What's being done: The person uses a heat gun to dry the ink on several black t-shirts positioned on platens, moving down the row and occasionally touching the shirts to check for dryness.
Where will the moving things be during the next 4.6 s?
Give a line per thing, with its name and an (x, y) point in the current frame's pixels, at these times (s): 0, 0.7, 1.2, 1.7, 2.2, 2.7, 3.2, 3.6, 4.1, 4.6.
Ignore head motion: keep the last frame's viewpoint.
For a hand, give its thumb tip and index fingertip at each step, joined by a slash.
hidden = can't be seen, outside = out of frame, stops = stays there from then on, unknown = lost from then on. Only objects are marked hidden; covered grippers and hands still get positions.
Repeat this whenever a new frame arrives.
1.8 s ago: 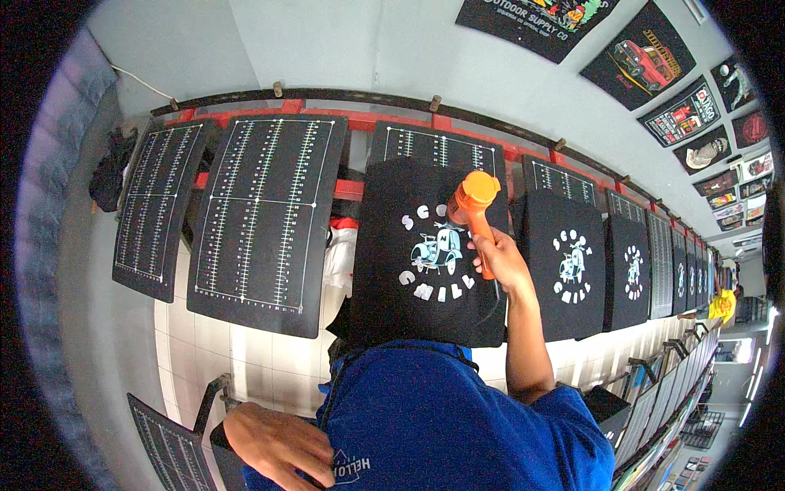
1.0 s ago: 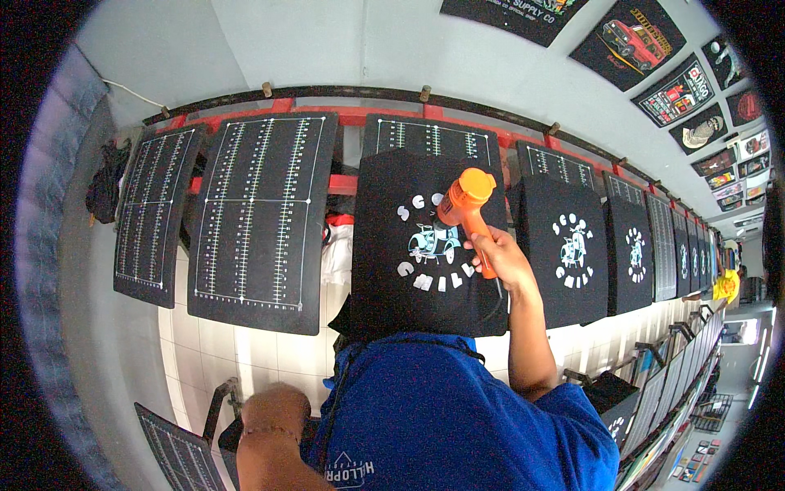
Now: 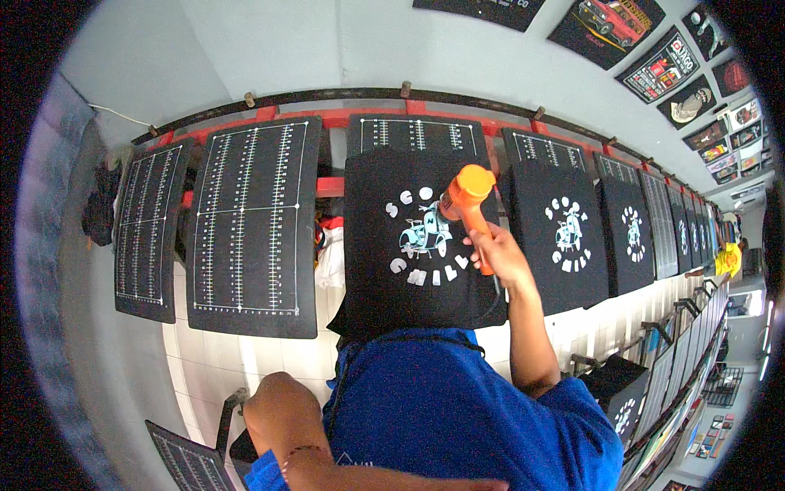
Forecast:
orange heat gun: (467, 200) (481, 214) (487, 221) (477, 229) (477, 209) (457, 198) (457, 213) (455, 224) (462, 228) (447, 221)
left hand: outside (431, 429)/(462, 398) (356, 289)/(340, 278) (355, 289)/(344, 285) (357, 288)/(346, 290) (356, 288)/(347, 291) (359, 287)/(346, 288) (358, 288)/(346, 290) (359, 287)/(349, 291) (356, 289)/(359, 291)
right hand: (472, 232)/(466, 230) (485, 246)/(478, 243) (492, 256)/(486, 254) (487, 266)/(482, 264) (482, 242)/(478, 241) (467, 234)/(463, 238) (471, 251)/(466, 249) (471, 261)/(466, 259) (476, 266)/(471, 260) (460, 260)/(456, 257)

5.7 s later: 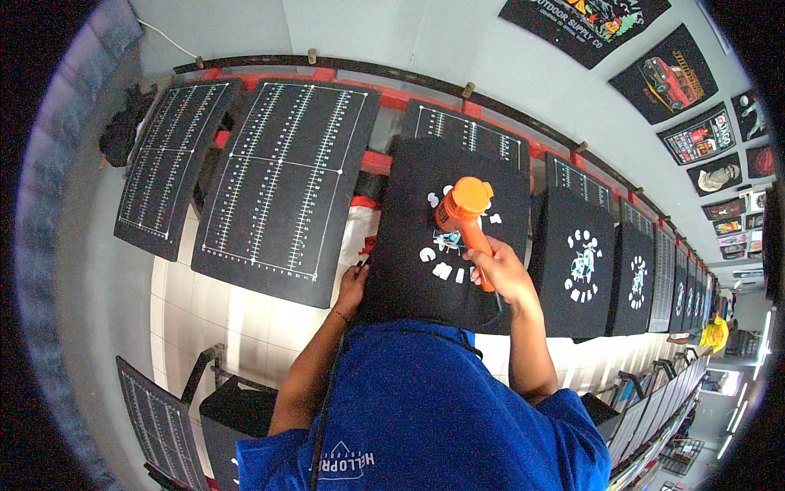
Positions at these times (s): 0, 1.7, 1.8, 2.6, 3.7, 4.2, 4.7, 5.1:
orange heat gun: (465, 212) (476, 209) (470, 212) (200, 439) outside outside outside outside
black power cord: (325, 399) (325, 399) (325, 399) outside (470, 423) (463, 430) stops
left hand: (367, 266)/(366, 275) outside outside unknown
right hand: (471, 252)/(467, 249) (495, 239)/(486, 239) (492, 242)/(483, 241) (235, 437)/(233, 429) outside stops

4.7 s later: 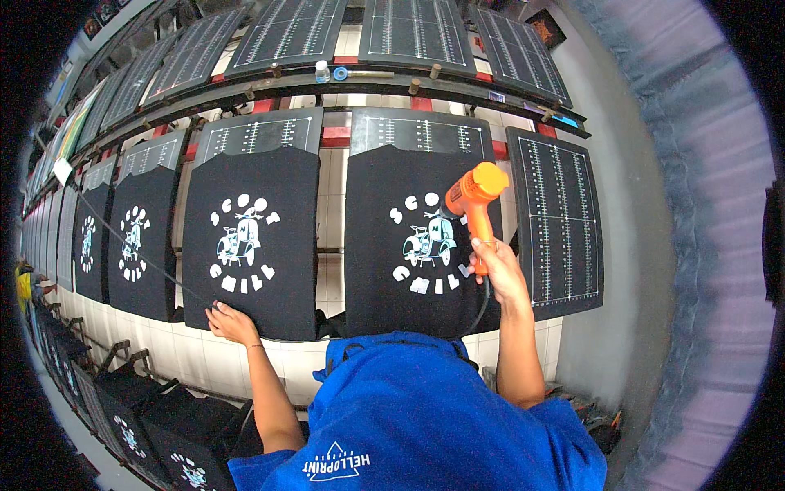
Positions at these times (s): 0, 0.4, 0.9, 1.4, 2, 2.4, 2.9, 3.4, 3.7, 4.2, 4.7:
orange heat gun: (476, 199) (463, 208) (462, 210) (466, 222) (474, 208) (476, 219) (481, 231) (474, 232) (469, 240) (461, 242) (454, 231)
black power cord: (212, 306) (213, 308) (213, 307) (214, 307) (213, 306) (213, 305) (212, 306) (212, 307) (211, 306) (212, 305) (210, 332)
right hand: (475, 240)/(470, 245) (469, 251)/(469, 257) (465, 257)/(464, 259) (473, 269)/(472, 272) (475, 252)/(475, 257) (479, 265)/(478, 270) (485, 278)/(484, 282) (482, 280)/(481, 282) (476, 290)/(475, 290) (471, 293)/(468, 291) (468, 280)/(466, 279)

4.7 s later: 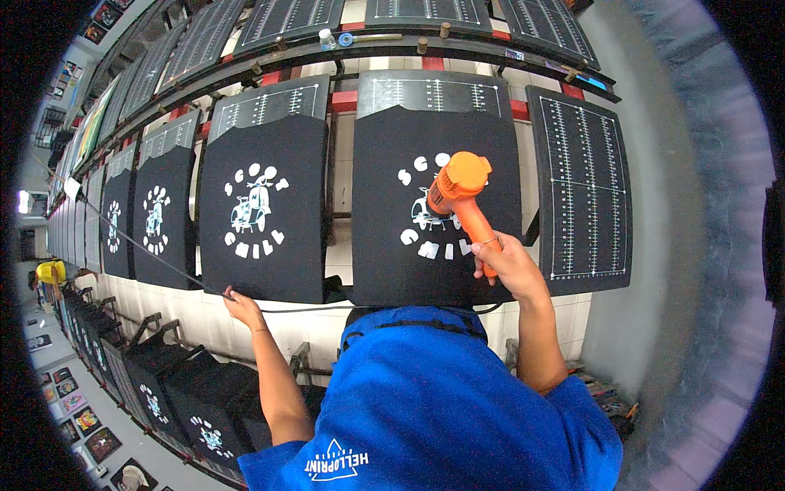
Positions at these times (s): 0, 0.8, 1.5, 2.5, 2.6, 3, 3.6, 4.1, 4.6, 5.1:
orange heat gun: (459, 193) (449, 178) (427, 187) (431, 203) (435, 203) (463, 207) (490, 196) (485, 203) (416, 214) (219, 165)
black power cord: (228, 296) (203, 284) (208, 277) (209, 277) (209, 277) (209, 277) (206, 273) (204, 273) (195, 306) (187, 296)
left hand: (231, 291)/(231, 286) (209, 283)/(204, 278) (211, 272)/(204, 274) (211, 272)/(204, 274) (211, 272)/(204, 274) (211, 271)/(203, 273) (210, 270)/(202, 272) (209, 272)/(201, 271) (194, 300)/(198, 303) (185, 291)/(193, 290)
right hand: (472, 246)/(472, 246) (445, 228)/(447, 235) (428, 243)/(432, 247) (429, 259)/(434, 259) (435, 259)/(439, 260) (454, 260)/(456, 260) (470, 244)/(468, 245) (456, 252)/(455, 255) (392, 265)/(400, 262) (221, 207)/(232, 212)

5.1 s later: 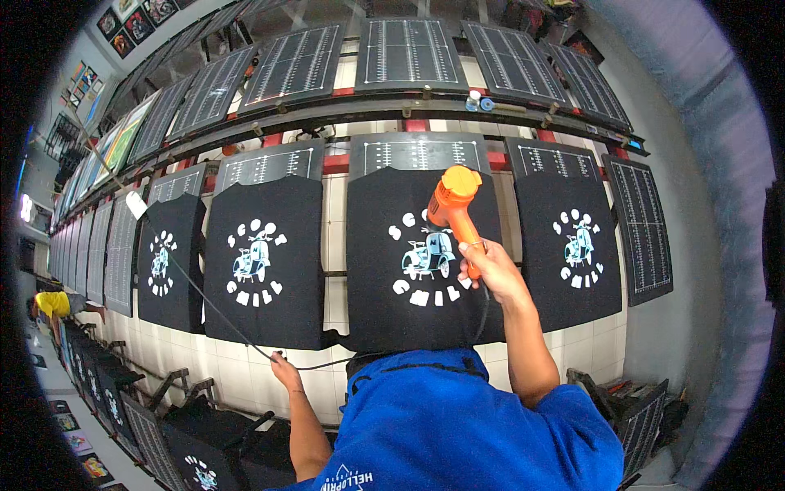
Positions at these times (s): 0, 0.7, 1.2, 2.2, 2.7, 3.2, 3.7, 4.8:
orange heat gun: (454, 203) (448, 204) (448, 205) (459, 219) (462, 230) (453, 243) (468, 239) (447, 215)
black power cord: (275, 360) (242, 301) (239, 294) (233, 327) (236, 326) (236, 326) (236, 325) (214, 324)
left hand: (274, 353)/(280, 352) (244, 300)/(238, 309) (243, 296)/(240, 293) (237, 329)/(233, 325) (241, 326)/(233, 326) (241, 325)/(233, 325) (241, 325)/(233, 325) (220, 327)/(212, 323)
right hand: (464, 246)/(463, 253) (458, 246)/(458, 253) (454, 248)/(456, 255) (465, 263)/(466, 269) (468, 274)/(469, 280) (463, 290)/(465, 293) (472, 286)/(474, 291) (445, 257)/(446, 266)

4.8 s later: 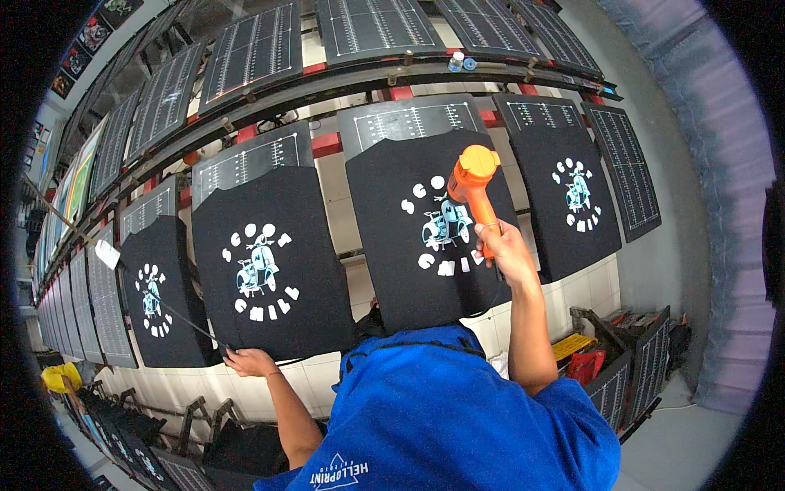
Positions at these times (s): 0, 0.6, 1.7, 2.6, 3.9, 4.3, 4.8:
orange heat gun: (472, 182) (473, 202) (465, 220) (449, 202) (440, 224) (460, 221) (474, 220)
right hand: (480, 225)/(479, 233) (482, 249)/(482, 253) (479, 268)/(477, 268) (463, 250)/(463, 253) (463, 271)/(463, 272) (475, 270)/(474, 269) (490, 265)/(489, 269)

